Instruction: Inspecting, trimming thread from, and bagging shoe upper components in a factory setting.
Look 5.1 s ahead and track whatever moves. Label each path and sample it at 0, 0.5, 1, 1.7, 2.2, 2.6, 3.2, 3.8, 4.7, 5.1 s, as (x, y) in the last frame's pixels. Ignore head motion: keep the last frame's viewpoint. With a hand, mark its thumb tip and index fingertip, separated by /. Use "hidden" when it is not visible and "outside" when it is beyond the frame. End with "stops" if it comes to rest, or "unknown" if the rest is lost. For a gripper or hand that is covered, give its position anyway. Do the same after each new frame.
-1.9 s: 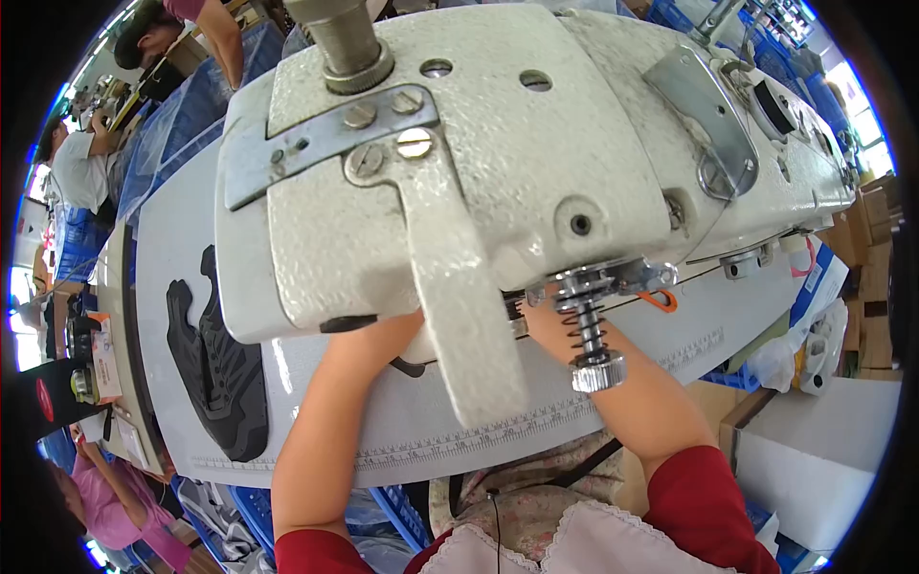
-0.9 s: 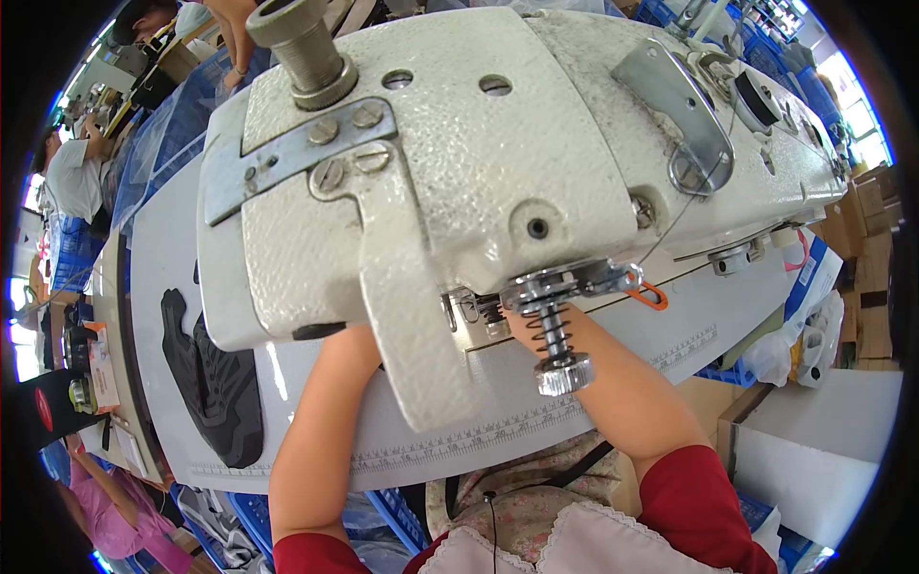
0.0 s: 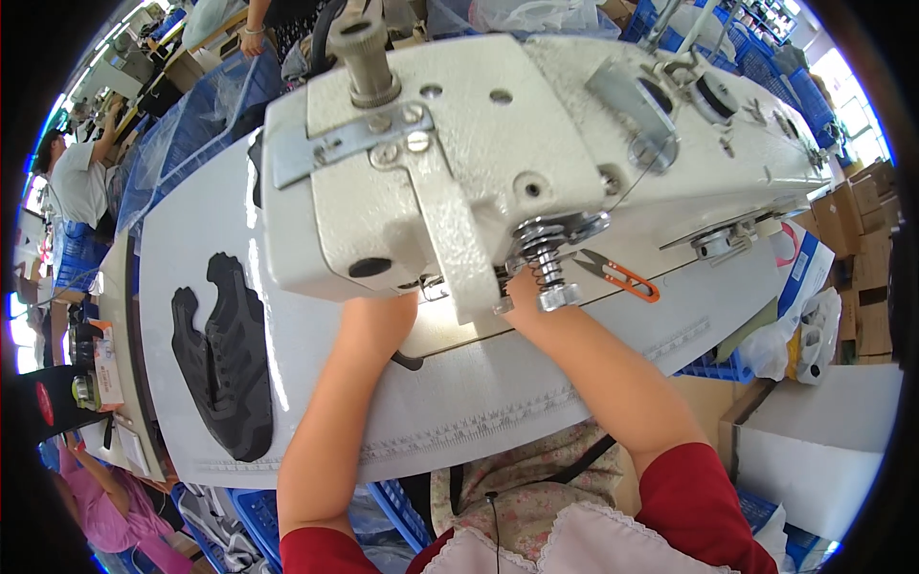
black shoe upper: hidden (307, 260) (303, 339) (334, 381) (333, 388) (342, 378) (357, 383) (367, 379) (227, 377) (227, 377)
orange thread snips: (620, 276) (620, 276) (620, 276) (620, 276) (620, 276) (620, 276) (549, 412) (462, 516) (591, 334) (625, 264)
left hand: (406, 286)/(408, 277) (331, 310)/(329, 283) (312, 416)/(314, 383) (311, 465)/(322, 412) (320, 470)/(335, 421) (329, 459)/(337, 419) (364, 459)/(359, 422) (384, 455)/(381, 417) (219, 438)/(198, 423) (283, 312)/(272, 287)
right hand: (473, 272)/(471, 259) (453, 373)/(454, 375) (355, 369)/(340, 384) (383, 413)/(350, 426) (378, 469)/(366, 448) (481, 373)/(480, 350) (548, 394)/(548, 375) (477, 464)/(474, 453) (586, 328)/(591, 303) (540, 234)/(540, 201)

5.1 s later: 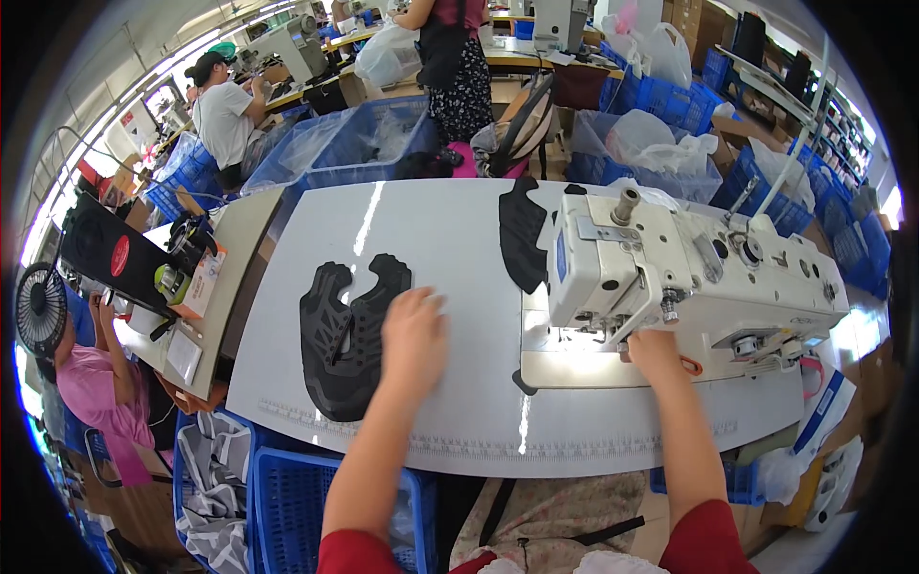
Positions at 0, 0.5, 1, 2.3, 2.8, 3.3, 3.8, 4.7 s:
black shoe upper: (523, 237) (533, 227) (516, 219) hidden hidden hidden hidden hidden
left hand: (438, 321)/(437, 299) (537, 252)/(518, 242) (538, 267)/(539, 264) (516, 355)/(512, 324) (507, 353)/(497, 335) (530, 344)/(517, 329) (529, 343)/(515, 330) (506, 363)/(491, 353)
right hand: (627, 336)/(633, 312) (614, 285)/(601, 268) (603, 280)/(609, 258) (580, 337)/(584, 326) (583, 345)/(581, 332) stops

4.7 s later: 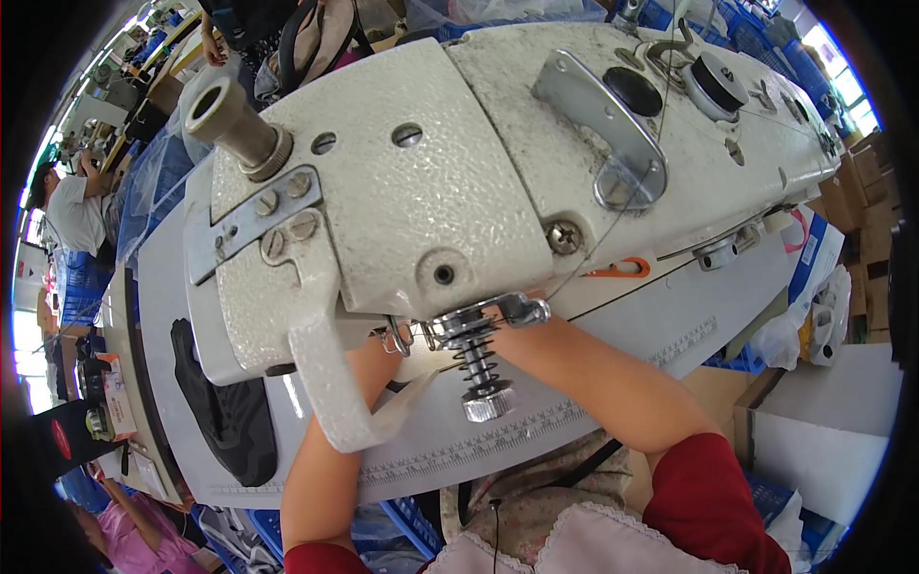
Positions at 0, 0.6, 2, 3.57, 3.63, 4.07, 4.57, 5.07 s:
left hand: (390, 331)/(371, 323) (388, 348)/(370, 337) (394, 325)/(381, 305) (376, 318)/(372, 289) (376, 318)/(372, 286) (359, 326)/(354, 297) (356, 327)/(342, 318) (360, 302)/(354, 287)

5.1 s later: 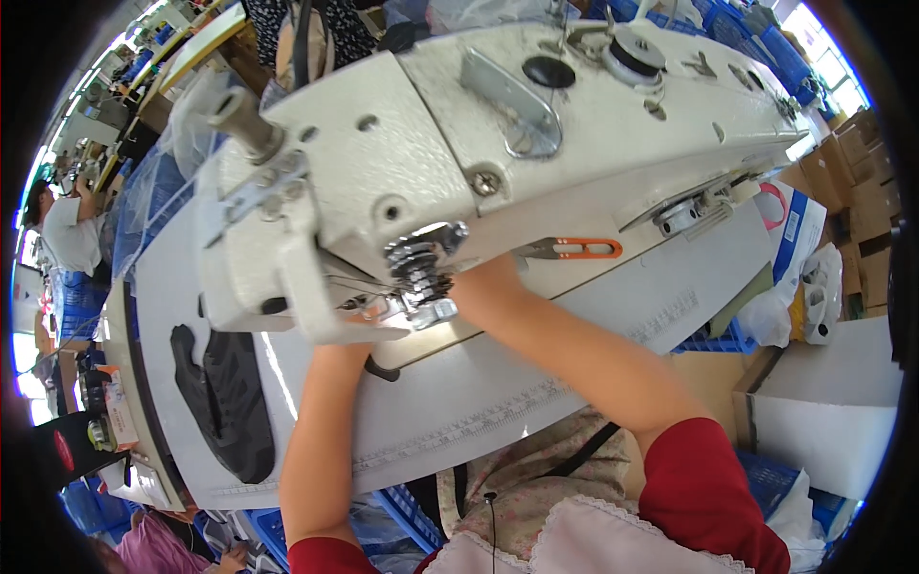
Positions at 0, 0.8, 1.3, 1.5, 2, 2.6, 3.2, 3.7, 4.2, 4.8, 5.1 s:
black shoe upper: hidden (314, 395) (330, 420) (332, 432) (335, 440) (344, 429) (347, 437) (355, 436) (351, 437) stops
left hand: (358, 291)/(352, 279) (347, 444)/(331, 409) (342, 486)/(339, 444) (354, 486)/(353, 457) (363, 500)/(361, 473) (389, 489)/(370, 451) (400, 506)/(394, 460) (420, 494)/(391, 454) (414, 502)/(383, 449) (421, 496)/(389, 452) (413, 500)/(389, 453)
right hand: (443, 264)/(439, 253) (368, 400)/(359, 402) (363, 435)/(361, 442) (358, 465)/(364, 463) (358, 474)/(361, 466) (378, 488)/(405, 475) (403, 484)/(412, 484) (408, 475)/(420, 481) (415, 484)/(409, 472) (415, 482)/(423, 482) (417, 467)/(434, 470)

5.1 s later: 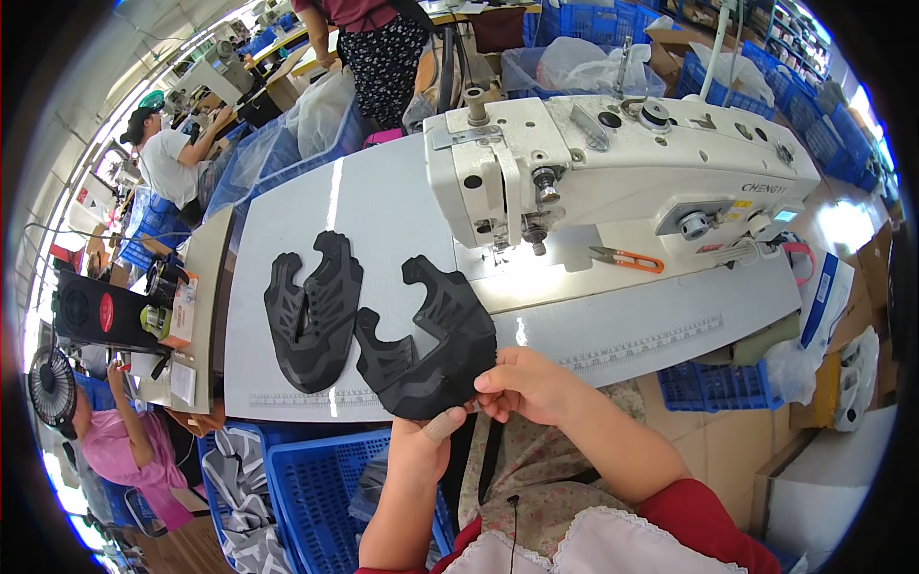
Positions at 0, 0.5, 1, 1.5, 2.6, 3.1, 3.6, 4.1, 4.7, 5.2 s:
black shoe upper: (429, 352) (430, 351) (433, 351) (442, 346) (448, 341) (449, 339) (449, 340) (452, 344) stops
orange thread snips: (627, 260) (627, 260) (634, 274) (617, 296) (535, 384) (539, 386) (561, 364) (546, 353) (539, 355) (535, 359)
left hand: (462, 414)/(453, 374) (448, 398)/(450, 369) (454, 402)/(457, 368) (461, 394)/(469, 373) (477, 386)/(476, 360) (478, 386)/(482, 364) (477, 386)/(482, 364) (496, 400)/(486, 365) stops
right hand: (477, 379)/(487, 392) (502, 362)/(502, 360) (632, 288)/(634, 274) (613, 302)/(619, 289) (547, 399)/(542, 372) (558, 400)/(541, 376) (537, 380)/(548, 345) (505, 380)/(518, 359) (504, 384)/(513, 373) (499, 385)/(508, 377)

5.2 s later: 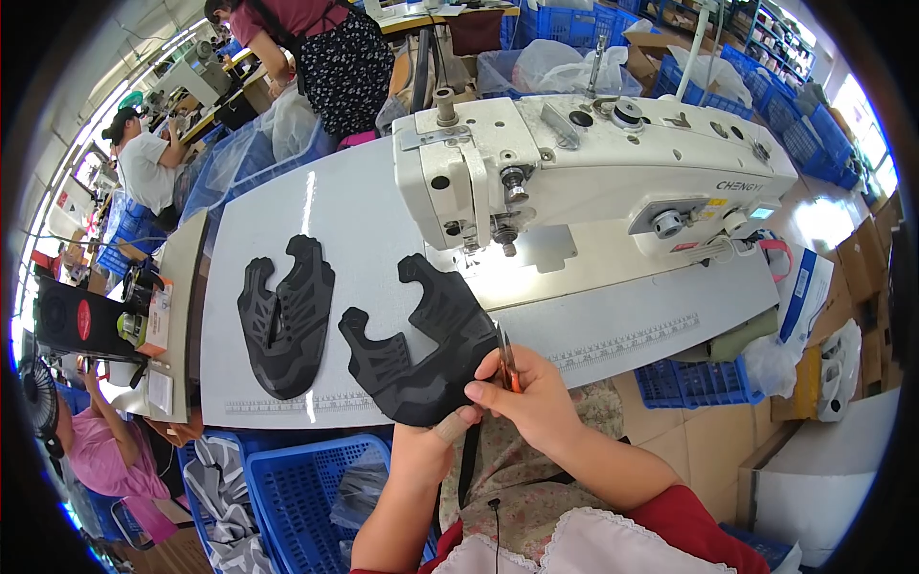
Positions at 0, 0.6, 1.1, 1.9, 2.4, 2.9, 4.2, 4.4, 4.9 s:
black shoe upper: (425, 353) (421, 345) (421, 344) (421, 342) (418, 344) (413, 356) (365, 161) (385, 129) hidden
orange thread snips: (508, 362) (498, 378) (491, 382) (592, 317) (628, 297) (628, 297) (628, 297) (628, 297) hidden
left hand: (474, 411)/(461, 368) (442, 395)/(447, 366) unknown
right hand: (473, 389)/(481, 380) (509, 385)/(501, 352) (514, 385)/(490, 362) (581, 325)/(585, 295) (537, 364)/(533, 331) (459, 381)/(445, 352) (528, 266)/(522, 267) (534, 209)/(525, 218) (512, 216)/(508, 226)

